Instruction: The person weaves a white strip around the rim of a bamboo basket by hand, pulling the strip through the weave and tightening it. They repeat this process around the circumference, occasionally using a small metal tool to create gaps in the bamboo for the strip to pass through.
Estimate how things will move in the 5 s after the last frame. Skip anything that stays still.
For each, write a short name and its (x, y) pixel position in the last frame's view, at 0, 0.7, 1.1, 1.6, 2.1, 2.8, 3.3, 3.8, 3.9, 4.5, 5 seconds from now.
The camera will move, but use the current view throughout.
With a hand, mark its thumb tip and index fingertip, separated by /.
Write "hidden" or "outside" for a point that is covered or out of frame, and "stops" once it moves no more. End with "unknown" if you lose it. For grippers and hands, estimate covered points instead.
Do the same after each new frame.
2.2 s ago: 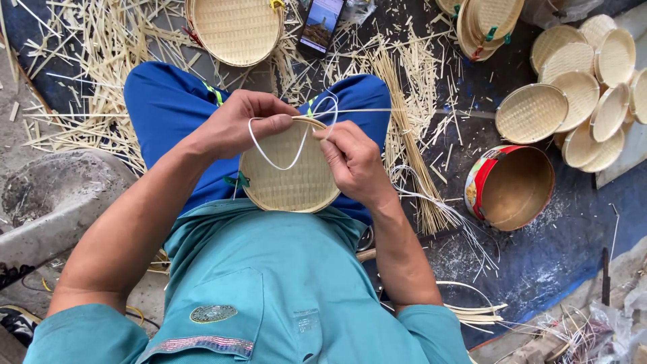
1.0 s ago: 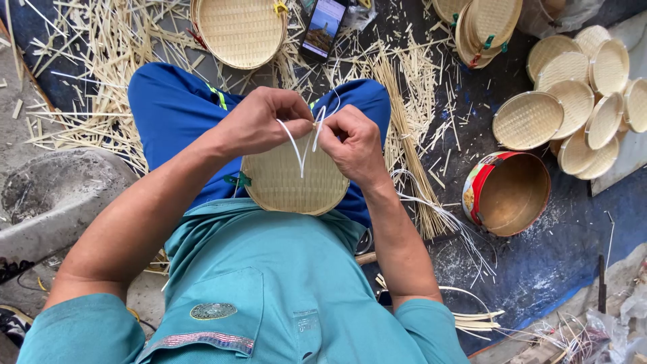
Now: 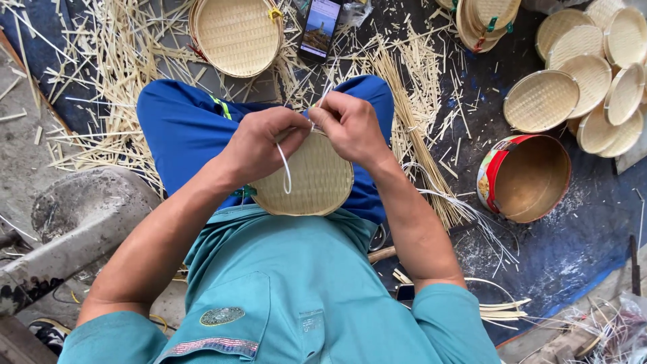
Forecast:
round woven bamboo basket with green clip: (300, 170) (295, 170) (294, 169) (297, 173) (302, 179) (307, 179) (305, 181) (308, 182) (306, 182) (307, 171) (292, 168)
white binding strip: (287, 184) (283, 175) (287, 154) (331, 147) (367, 162) (336, 139) (433, 128) (375, 124) (374, 108) (345, 114) (341, 109)
left hand: (304, 132)/(306, 124) (295, 128)/(299, 121) (292, 125)/(294, 117) (301, 135)/(304, 124) (315, 147)/(308, 131) (307, 152)/(319, 142) (303, 153)/(316, 143) (305, 161)/(324, 150) (307, 160)/(326, 149) (291, 136)/(315, 119) (272, 125)/(284, 120)
right hand: (312, 108)/(321, 114) (294, 151)/(294, 136) (276, 200)/(275, 199) (353, 121)/(336, 129) (313, 126)/(319, 121) (351, 145)/(347, 143) outside (332, 150)/(324, 135) (332, 152)/(325, 150) (359, 131)/(362, 121) (330, 130)/(323, 124)

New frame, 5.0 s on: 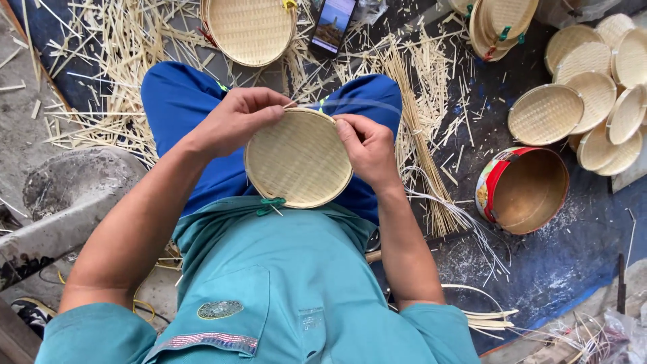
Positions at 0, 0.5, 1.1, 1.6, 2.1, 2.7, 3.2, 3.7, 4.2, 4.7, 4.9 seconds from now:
round woven bamboo basket with green clip: (298, 158) (303, 155) (306, 157) (303, 157) (299, 153) (290, 144) (295, 145) (298, 145) (306, 150) (307, 155) (307, 156)
white binding strip: (354, 102) (343, 92) (351, 83) (366, 92) (367, 92) (357, 99) (372, 99) (372, 106) (321, 94) (385, 109) (329, 98)
left hand: (282, 112)/(294, 108) (286, 114)/(302, 106) (299, 115)/(307, 113) (301, 110)/(303, 109) (296, 104)/(296, 104) (274, 103)/(277, 97) (273, 107)/(284, 97) (279, 103)/(291, 96) (299, 105)/(306, 101) (304, 110)/(309, 108) (308, 112)/(312, 111)
right hand: (341, 122)/(334, 116) (333, 115)/(345, 116) (328, 118)/(332, 113) (325, 111)/(324, 111) (322, 112)/(325, 106) (300, 115)/(291, 111) (297, 105)/(284, 107) (303, 104)/(294, 107) (332, 101)/(339, 99) (323, 110)/(324, 109) (326, 110)/(327, 109)

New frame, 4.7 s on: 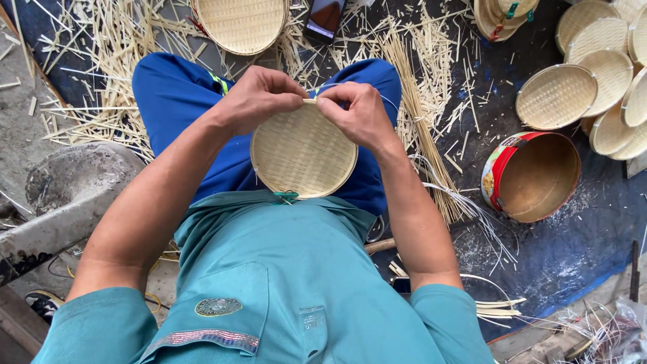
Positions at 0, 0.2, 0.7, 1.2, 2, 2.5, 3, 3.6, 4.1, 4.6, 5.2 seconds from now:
round woven bamboo basket with green clip: (304, 149) (304, 150) (303, 151) (304, 151) (319, 170) (332, 183) (324, 198) (330, 191) (292, 154) (280, 150) (307, 128)
white binding strip: (384, 98) (325, 89) (321, 92) (318, 89) (348, 136) (307, 165) (266, 193) (387, 177) (526, 145) (316, 215) (294, 237)
left hand: (299, 102)/(305, 99) (304, 103)/(308, 103) (307, 106)/(307, 105) (309, 105)/(311, 105) (337, 147)/(342, 141) (350, 170)/(354, 162) (363, 212)/(366, 200) (343, 191)/(347, 181) (285, 125)/(273, 106) (276, 118)/(280, 109) (272, 81)/(275, 78)
right hand: (320, 101)/(321, 101) (322, 101)/(323, 100) (322, 105)/(324, 106) (326, 93)/(317, 85) (353, 132)/(348, 125) (349, 147)/(338, 129) (330, 178)/(320, 179) (429, 193)/(433, 190) outside/(641, 232) (397, 284)/(402, 296) (451, 129)/(449, 127)

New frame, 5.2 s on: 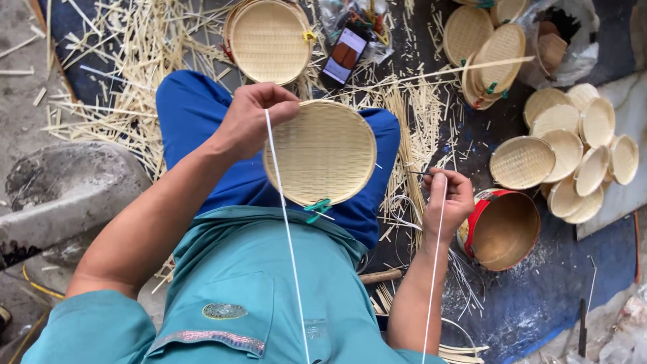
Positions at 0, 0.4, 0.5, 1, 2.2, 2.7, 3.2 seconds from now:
round woven bamboo basket with green clip: (319, 153) (317, 159) (315, 162) (315, 171) (316, 180) stops
white binding strip: (291, 253) (302, 252) (289, 259) (290, 333) (281, 325) (274, 320) (276, 320)
small thin metal tool: (420, 173) (413, 169) (417, 170) (374, 79) (355, 132) stops
left hand: (296, 107)/(298, 106) (300, 113)/(303, 110) (302, 115)/(306, 112) (322, 134)/(323, 130) (329, 149)/(334, 142) stops
right hand: (442, 172)/(440, 171) (437, 162)/(431, 162) (442, 160)/(435, 160) (369, 89)/(370, 82) (374, 120)/(373, 119) (367, 118)/(364, 119) (373, 122)/(367, 124)

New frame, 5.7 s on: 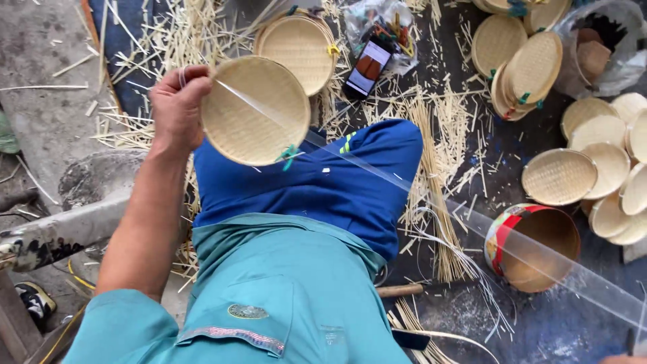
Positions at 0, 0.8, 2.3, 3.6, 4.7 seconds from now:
round woven bamboo basket with green clip: (255, 110) (335, 193) (329, 183) (327, 202) (317, 192)
white binding strip: (404, 185) (399, 177) (380, 125) (293, 185) (294, 212)
left hand: (209, 81)/(207, 72) (339, 177)/(345, 163) (319, 152)/(326, 141) (341, 168)/(336, 129) (330, 151)/(326, 145)
right hand: (621, 360)/(627, 352) (383, 149)/(384, 148) (321, 173)/(330, 173) (346, 136)/(344, 130) (337, 172)/(340, 168)

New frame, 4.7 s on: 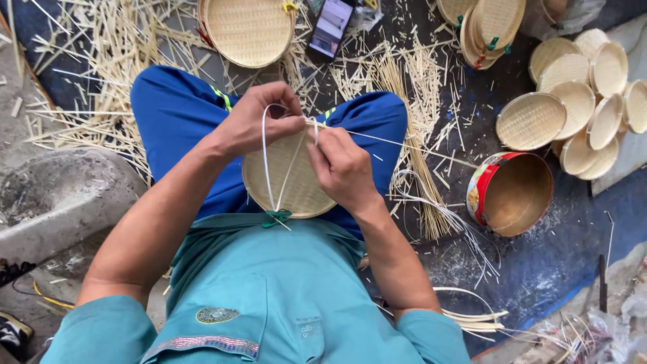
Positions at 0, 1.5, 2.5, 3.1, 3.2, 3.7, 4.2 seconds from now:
round woven bamboo basket with green clip: (293, 170) (303, 174) (300, 178) (306, 178) (306, 181) (308, 179) (316, 189)
white binding strip: (271, 194) (290, 197) (281, 188) (374, 148) (338, 157) (342, 201) (286, 260)
left hand: (302, 124)/(297, 118) (313, 126)/(311, 120) (309, 135)/(317, 123) (317, 139)/(322, 127) (320, 142)/(325, 129) (323, 142)/(326, 131) (335, 157)/(335, 141)
right hand: (312, 146)/(314, 141) (331, 135)/(330, 124) (304, 153)/(308, 142) (370, 154)/(351, 150) (334, 163)/(335, 139) (454, 211)/(392, 177) (346, 144)/(348, 138)

